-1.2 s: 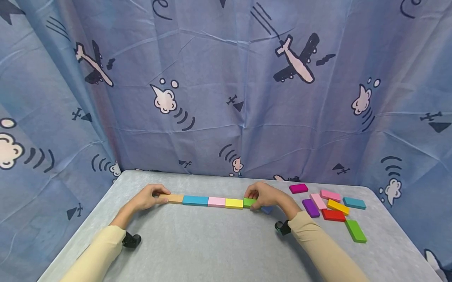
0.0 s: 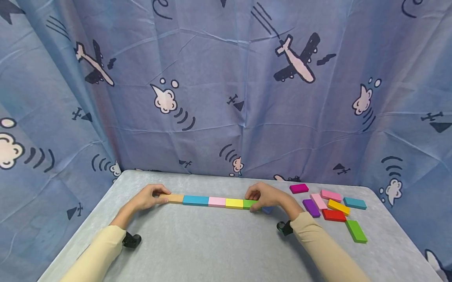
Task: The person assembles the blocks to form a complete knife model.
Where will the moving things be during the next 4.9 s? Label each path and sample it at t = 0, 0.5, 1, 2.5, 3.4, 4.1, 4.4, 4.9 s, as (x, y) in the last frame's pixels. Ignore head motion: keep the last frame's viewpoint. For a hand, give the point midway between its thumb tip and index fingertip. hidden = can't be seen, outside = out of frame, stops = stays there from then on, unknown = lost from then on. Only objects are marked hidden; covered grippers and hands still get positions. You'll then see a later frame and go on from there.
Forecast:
small light blue square block: (266, 209) (266, 207) (268, 208) (292, 219) stops
right hand: (255, 205) (268, 205) (272, 209) (304, 214) (319, 207) stops

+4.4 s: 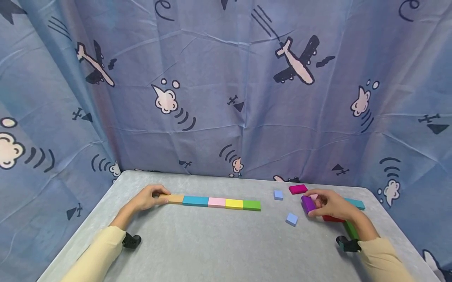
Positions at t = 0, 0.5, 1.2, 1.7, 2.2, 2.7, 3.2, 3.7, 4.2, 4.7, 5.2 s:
purple rectangular block: (309, 205) (308, 208) (296, 213) (283, 210) (264, 208) (249, 207) (234, 209) (223, 207) (217, 208) stops
right hand: (314, 204) (315, 207) (302, 213) (283, 209) (267, 209) (252, 208) (238, 209) (227, 208) (221, 209) stops

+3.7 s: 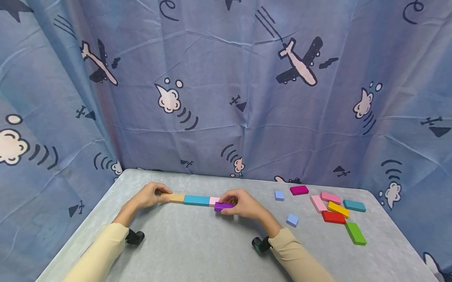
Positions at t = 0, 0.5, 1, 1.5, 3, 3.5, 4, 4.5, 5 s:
purple rectangular block: (224, 207) (218, 208) stops
right hand: (228, 208) (222, 209) (220, 209) (219, 209) (257, 205) (300, 207) (334, 211) (336, 216) (331, 213)

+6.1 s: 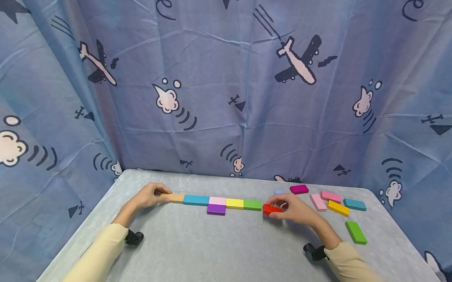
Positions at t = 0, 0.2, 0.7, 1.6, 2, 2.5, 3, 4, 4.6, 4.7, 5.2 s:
red rectangular block: (273, 211) (264, 209) (245, 207) (211, 206) (202, 203) (198, 204) (198, 205) stops
right hand: (276, 210) (267, 210) (248, 206) (215, 207) (206, 204) (202, 205) stops

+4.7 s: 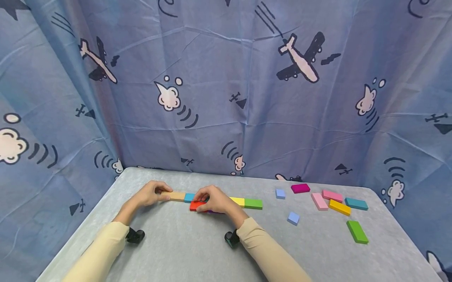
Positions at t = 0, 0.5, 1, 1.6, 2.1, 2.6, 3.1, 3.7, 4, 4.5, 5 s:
green rectangular block: (357, 232) (357, 232) (357, 232) (357, 232) (357, 232) (357, 232) (357, 232) (357, 232) (358, 231) (352, 227) (334, 220)
right hand: (203, 205) (203, 205) (203, 204) (224, 197) (260, 203) (304, 209) (341, 213) (355, 226) (356, 229) (353, 225) (337, 216)

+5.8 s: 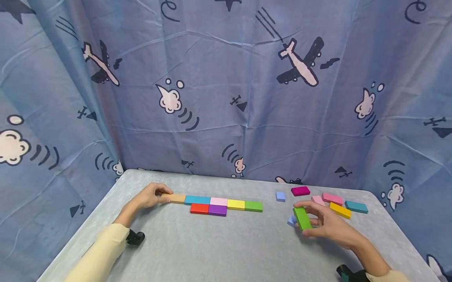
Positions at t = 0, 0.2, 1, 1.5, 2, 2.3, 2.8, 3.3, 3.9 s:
green rectangular block: (302, 219) (296, 218) (268, 212) (248, 209) (232, 207) (221, 209) (210, 208) (199, 210) (195, 213)
right hand: (305, 217) (300, 216) (269, 211) (252, 211) (236, 209) (227, 210) (216, 210) (204, 210) (201, 214)

